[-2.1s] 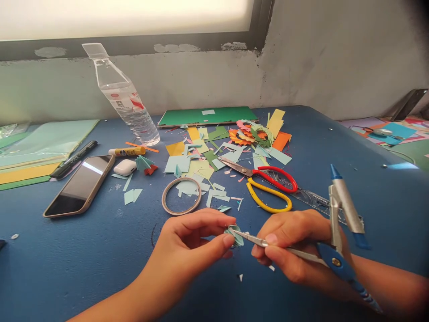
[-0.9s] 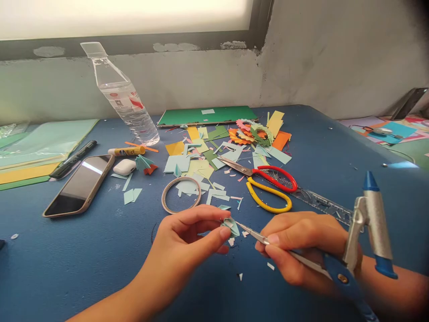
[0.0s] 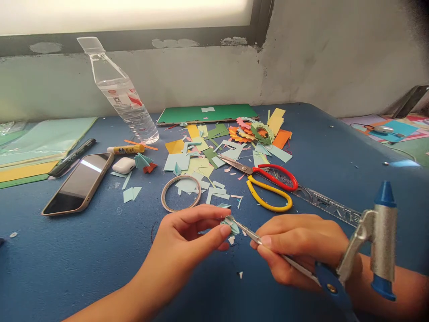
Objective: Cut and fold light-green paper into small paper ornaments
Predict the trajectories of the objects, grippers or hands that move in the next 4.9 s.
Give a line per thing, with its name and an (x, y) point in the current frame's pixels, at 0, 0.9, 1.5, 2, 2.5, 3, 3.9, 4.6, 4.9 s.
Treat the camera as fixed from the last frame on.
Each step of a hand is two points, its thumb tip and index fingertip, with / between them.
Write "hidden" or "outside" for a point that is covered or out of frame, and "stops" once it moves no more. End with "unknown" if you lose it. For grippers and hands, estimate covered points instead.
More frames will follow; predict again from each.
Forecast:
blue and silver drawing compass: (331, 284) (338, 282) (340, 285) (339, 284) (338, 284) (338, 285) (342, 287) (339, 285) (339, 285)
right hand: (262, 250)/(262, 262) (267, 249)/(268, 265) (266, 249)/(268, 268) (266, 246)/(269, 262) (265, 249)/(270, 263) (266, 250)/(269, 265) (272, 244)/(273, 265) (269, 247)/(269, 261) (268, 247)/(269, 261)

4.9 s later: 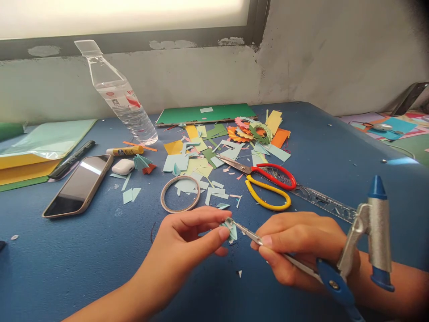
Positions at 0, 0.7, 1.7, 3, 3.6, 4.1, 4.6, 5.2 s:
blue and silver drawing compass: (333, 282) (336, 283) (334, 270) (336, 271) (337, 272) (335, 270) (337, 276) (252, 206)
right hand: (265, 246)/(266, 259) (269, 246)/(270, 266) (263, 249)/(268, 257) (264, 253)/(271, 262) (264, 255)/(268, 264) (262, 252)/(269, 261) (264, 257)/(270, 269) (252, 215)/(277, 229)

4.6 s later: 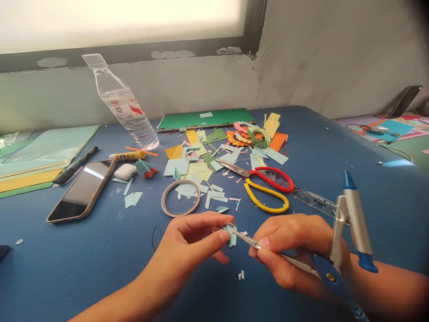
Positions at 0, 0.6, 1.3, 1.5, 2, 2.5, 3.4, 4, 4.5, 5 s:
light-green pleated paper ornament: (231, 234) (227, 234) (226, 228) (227, 229) (229, 231) (230, 232) (232, 240) (237, 244) (219, 211) (202, 196)
blue and silver drawing compass: (329, 275) (251, 208) (337, 238) (332, 241) (331, 243) (335, 246) (324, 215) (288, 221) (280, 193) (251, 198)
left hand: (237, 233)/(236, 222) (233, 236)/(229, 225) (228, 227)/(227, 216) (228, 228)/(226, 217) (230, 232)/(229, 220) (234, 231)/(232, 220) (240, 237)/(232, 229) (245, 242)/(241, 235) (223, 214)/(221, 207) (204, 193)/(202, 186)
right hand: (262, 258)/(266, 268) (251, 217)/(275, 232) (274, 247)/(270, 235) (274, 244)/(266, 232) (272, 249)/(263, 239) (270, 251)/(265, 236) (272, 214)/(269, 208) (241, 236)/(247, 230) (259, 183)/(258, 185) (261, 187)/(242, 184)

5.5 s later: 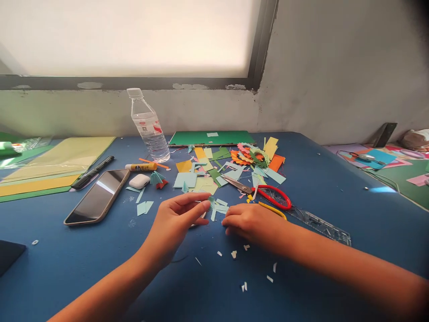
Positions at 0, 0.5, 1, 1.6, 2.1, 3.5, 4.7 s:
light-green pleated paper ornament: (211, 203) (212, 206) (226, 219) (230, 224) (232, 227) (225, 240) (229, 239)
scissors with red and yellow handles: (258, 196) (258, 196) (258, 196) (258, 196) (258, 196) (258, 196) (268, 176)
small folded light-green paper petal: (226, 218) (223, 217) (236, 219) (233, 223) hidden hidden hidden
left hand: (213, 201)/(211, 196) (213, 205)/(213, 199) (228, 224)/(230, 216) (232, 234)/(236, 225) (234, 238)/(241, 229) (219, 241)/(228, 242) (205, 201)/(204, 186)
right hand: (228, 228)/(227, 231) (228, 221)/(220, 219) (240, 221)/(233, 219) (238, 229)/(234, 229) (241, 230)/(239, 233) (247, 216)/(245, 217) (269, 190)/(272, 176)

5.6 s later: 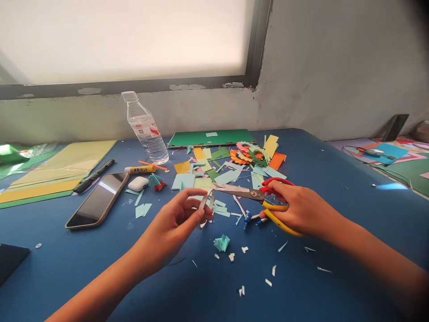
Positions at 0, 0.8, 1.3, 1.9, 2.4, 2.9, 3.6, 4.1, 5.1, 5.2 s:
light-green pleated paper ornament: (222, 242) (222, 242) (222, 242) (222, 242) (224, 242) (225, 235) (229, 238) (231, 238) stops
scissors with red and yellow handles: (266, 199) (263, 208) (266, 188) (267, 194) stops
thin roll of tape: (203, 208) (200, 211) (194, 209) (191, 208) stops
left hand: (205, 208)/(208, 197) (208, 213)/(210, 202) (202, 211)/(205, 207) (230, 237)/(231, 230) (225, 242)/(220, 228) (229, 242)/(220, 246) (231, 238)/(233, 233) stops
right hand: (260, 211)/(268, 198) (257, 221)/(261, 207) (268, 194)/(271, 189) (231, 235)/(231, 237) (236, 236)/(238, 240) (229, 242)/(232, 231) (240, 240)/(240, 242) (242, 236)/(241, 247) (239, 236)/(236, 237) (240, 235)/(239, 241)

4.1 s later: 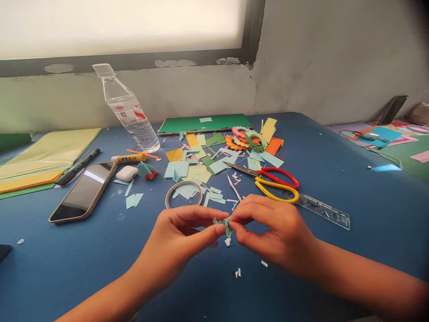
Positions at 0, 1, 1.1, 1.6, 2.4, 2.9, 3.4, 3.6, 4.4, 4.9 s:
light-green pleated paper ornament: (224, 226) (224, 226) (226, 227) (204, 222) (214, 222) (207, 218) (211, 224) stops
blue and silver drawing compass: (237, 192) (237, 192) (237, 192) (237, 192) (247, 211) hidden hidden (263, 271) (271, 282) (271, 283)
left hand: (228, 229)/(228, 219) (225, 225)/(223, 219) (227, 227)/(226, 221) (205, 221)/(209, 215) (220, 214)/(217, 213) (212, 209)/(209, 208) (215, 216)/(214, 216) stops
right hand: (236, 223)/(235, 234) (233, 223)/(230, 225) (234, 223)/(233, 229) (261, 186)/(260, 192) (241, 196)/(235, 203) (273, 190)/(269, 202) (238, 244)/(226, 244) (236, 244)/(226, 243) (239, 251)/(233, 258) (236, 257)/(230, 256)

